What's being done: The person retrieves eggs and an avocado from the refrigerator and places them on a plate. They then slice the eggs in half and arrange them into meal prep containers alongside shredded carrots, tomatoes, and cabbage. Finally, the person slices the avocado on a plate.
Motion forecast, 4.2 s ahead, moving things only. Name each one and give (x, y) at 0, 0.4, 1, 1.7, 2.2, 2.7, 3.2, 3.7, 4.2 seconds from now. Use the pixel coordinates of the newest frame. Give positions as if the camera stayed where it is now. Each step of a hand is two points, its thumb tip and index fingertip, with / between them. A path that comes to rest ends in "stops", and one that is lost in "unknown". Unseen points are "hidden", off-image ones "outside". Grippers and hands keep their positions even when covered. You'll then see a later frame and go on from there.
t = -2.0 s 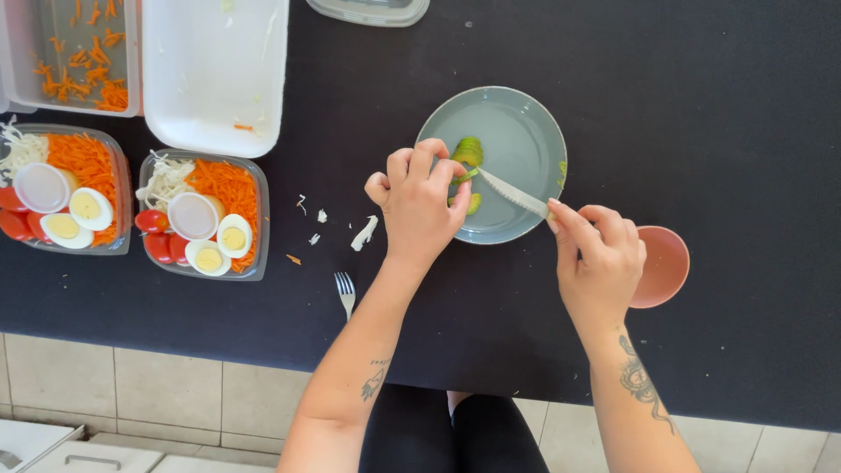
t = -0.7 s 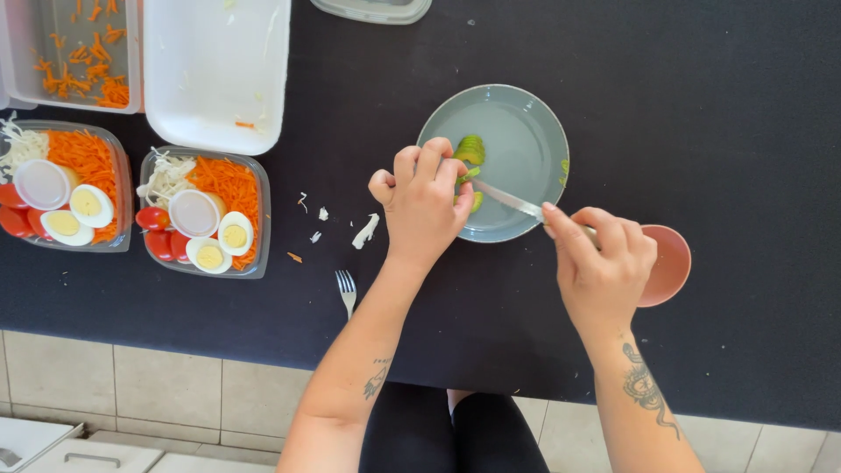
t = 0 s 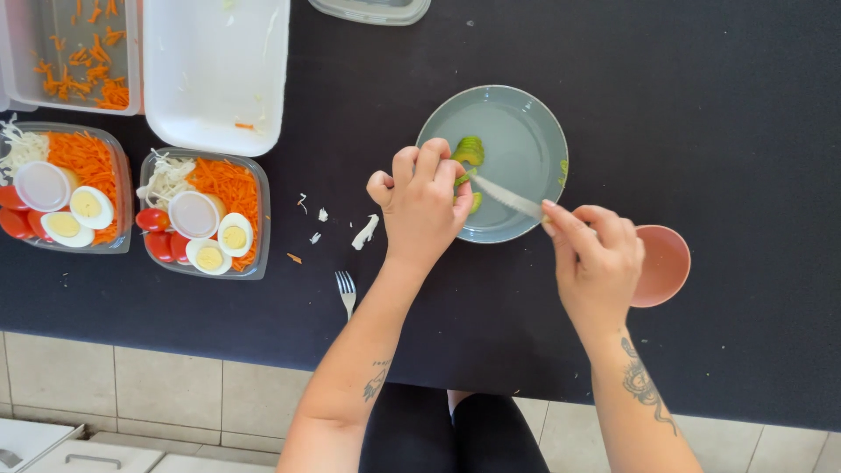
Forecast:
table knife: (539, 213) (541, 210) (526, 214) (531, 213) (526, 213) (596, 221) (645, 253) (606, 242) (557, 189)
left hand: (456, 181)/(453, 180) (453, 184)/(448, 182) (447, 189)/(440, 186) (448, 189)/(439, 189) (449, 187)/(442, 186) (446, 190)/(447, 187) (441, 189)/(453, 200) (426, 189)/(452, 179) (457, 169)/(446, 160)
right hand: (553, 220)/(549, 207) (553, 215)/(551, 204) (538, 222)/(536, 209) (542, 221)/(541, 207) (540, 219)/(535, 207) (615, 229)/(613, 216) (666, 264)/(667, 250) (625, 250)/(626, 237) (574, 196)/(573, 187)

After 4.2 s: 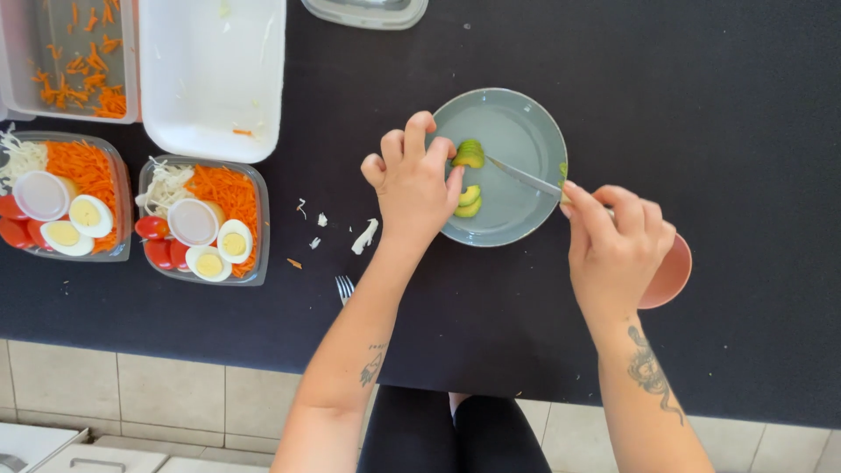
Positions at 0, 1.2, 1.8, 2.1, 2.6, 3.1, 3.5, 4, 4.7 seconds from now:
table knife: (555, 192) (549, 170) (545, 173) (545, 181) (543, 214) (548, 203) stops
left hand: (454, 173)/(443, 163) (450, 177)/(446, 166) (448, 179)/(449, 168) (454, 184)/(453, 171) stops
right hand: (572, 199)/(571, 189) (569, 172)/(563, 165) (562, 176)/(560, 168) (563, 184)/(558, 176) (563, 224)/(551, 215) (567, 211)/(558, 202) (568, 209)/(556, 199) stops

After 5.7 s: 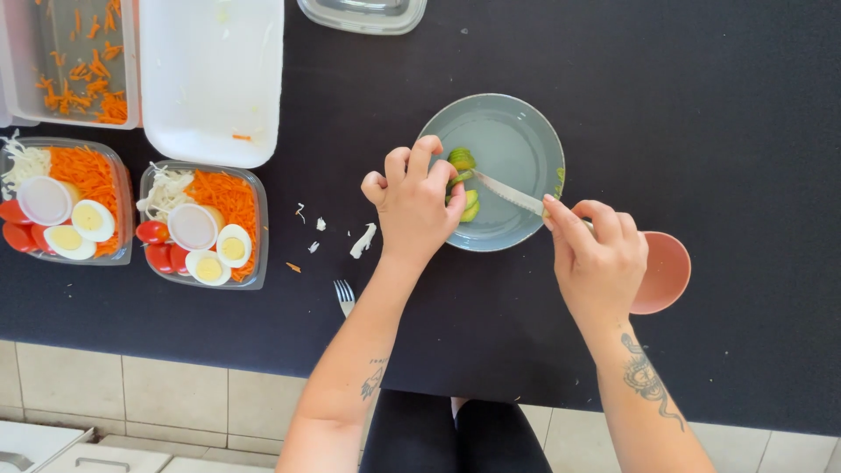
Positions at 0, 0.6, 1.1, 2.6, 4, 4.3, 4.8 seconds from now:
table knife: (539, 208) (554, 218) (525, 226) (536, 219) (605, 234) (639, 252) (593, 243)
left hand: (451, 185)/(445, 182) (459, 187)/(454, 181) (460, 190)/(454, 184) (452, 188)/(449, 185) (451, 187)/(451, 187) (449, 189)/(455, 197) (430, 176)/(441, 178)
right hand: (553, 215)/(549, 203) (562, 228)/(567, 211) (548, 243)/(531, 226) (552, 230)/(541, 215) (630, 248)/(619, 232) (659, 269)/(658, 252) (606, 255)/(604, 236)

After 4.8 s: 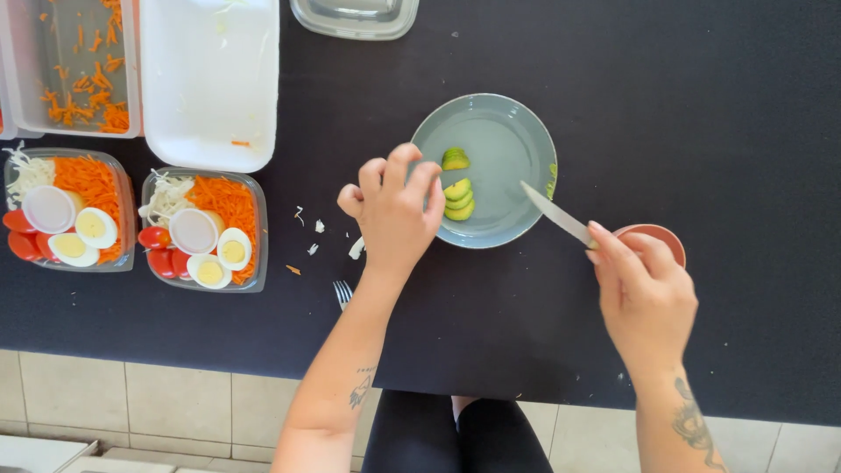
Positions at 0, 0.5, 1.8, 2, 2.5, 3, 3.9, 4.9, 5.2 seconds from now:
table knife: (585, 235) (546, 187) (529, 169) (528, 169) (530, 172) (513, 211) stops
left hand: (423, 174)/(433, 176) (446, 174)/(434, 158) (446, 167)/(439, 154) (446, 166)/(439, 155) (445, 168)/(437, 158) (446, 172)/(438, 169) stops
right hand: (598, 247)/(595, 228) (560, 189)/(550, 183) (547, 172)/(533, 166) (547, 171)/(532, 167) (552, 170)/(537, 168) (529, 224)/(515, 209) (536, 217)/(521, 201) (535, 214)/(521, 201) (530, 218)/(515, 204)

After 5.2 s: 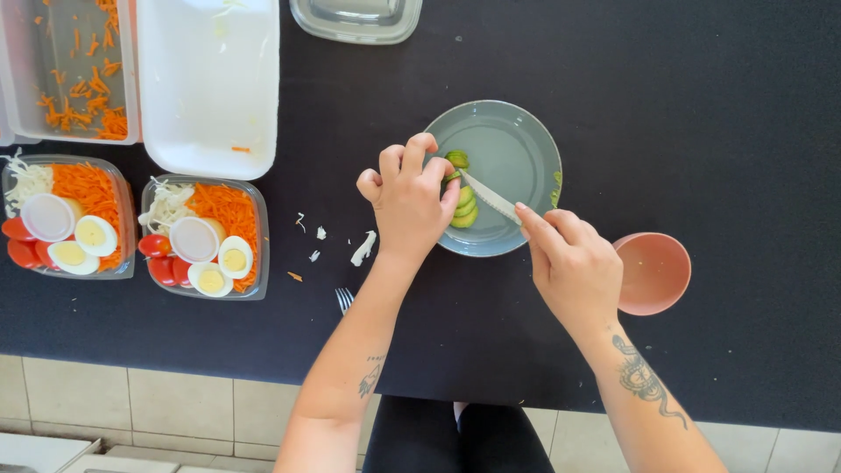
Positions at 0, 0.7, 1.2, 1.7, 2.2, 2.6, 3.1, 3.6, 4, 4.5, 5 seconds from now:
table knife: (519, 217) (525, 215) (617, 238) (537, 234) (528, 224) (524, 224) (547, 221) (601, 245) (634, 266) (546, 195) (542, 181)
small avocado slice: (455, 176) (458, 172) (458, 176) (463, 181) (462, 183) (457, 185) stops
left hand: (449, 179)/(442, 177) (450, 179)/(442, 177) (442, 182)/(445, 183) (453, 186)/(452, 181) (452, 187)/(450, 184) (449, 191)/(447, 187) (448, 193)/(445, 189) (429, 205)/(449, 205) (430, 175)/(439, 171) (445, 166)/(444, 158) (444, 165)/(445, 158)
right hand: (534, 228)/(519, 214) (538, 226)/(525, 213) (637, 253)/(627, 237) (556, 249)/(544, 237) (552, 238)/(532, 221) (545, 236)/(524, 222) (560, 232)/(548, 220) (619, 261)/(613, 244) (648, 284)/(647, 263) (574, 199)/(552, 191) (566, 189)/(547, 180)

